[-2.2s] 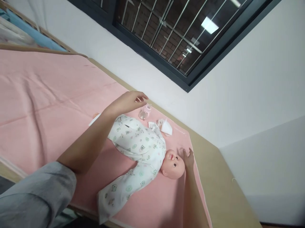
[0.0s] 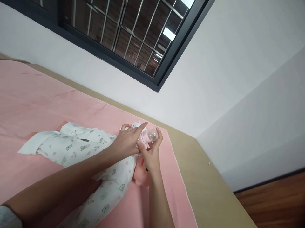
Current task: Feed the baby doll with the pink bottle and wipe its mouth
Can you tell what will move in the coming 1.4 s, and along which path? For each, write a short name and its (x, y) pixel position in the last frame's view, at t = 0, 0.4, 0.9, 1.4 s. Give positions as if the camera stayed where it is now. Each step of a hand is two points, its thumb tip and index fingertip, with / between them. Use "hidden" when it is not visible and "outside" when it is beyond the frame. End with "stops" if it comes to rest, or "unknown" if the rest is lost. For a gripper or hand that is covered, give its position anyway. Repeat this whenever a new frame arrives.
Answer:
pink baby bottle: (141, 137) (158, 136) (162, 147) (162, 148)
clear bottle cap: (152, 135) (172, 136) (168, 143) (168, 143)
left hand: (141, 145)/(147, 124) (147, 150)/(151, 131) outside outside/(125, 226)
right hand: (139, 142)/(156, 126) (158, 137)/(175, 129) (162, 147)/(169, 138) (163, 146)/(170, 138)

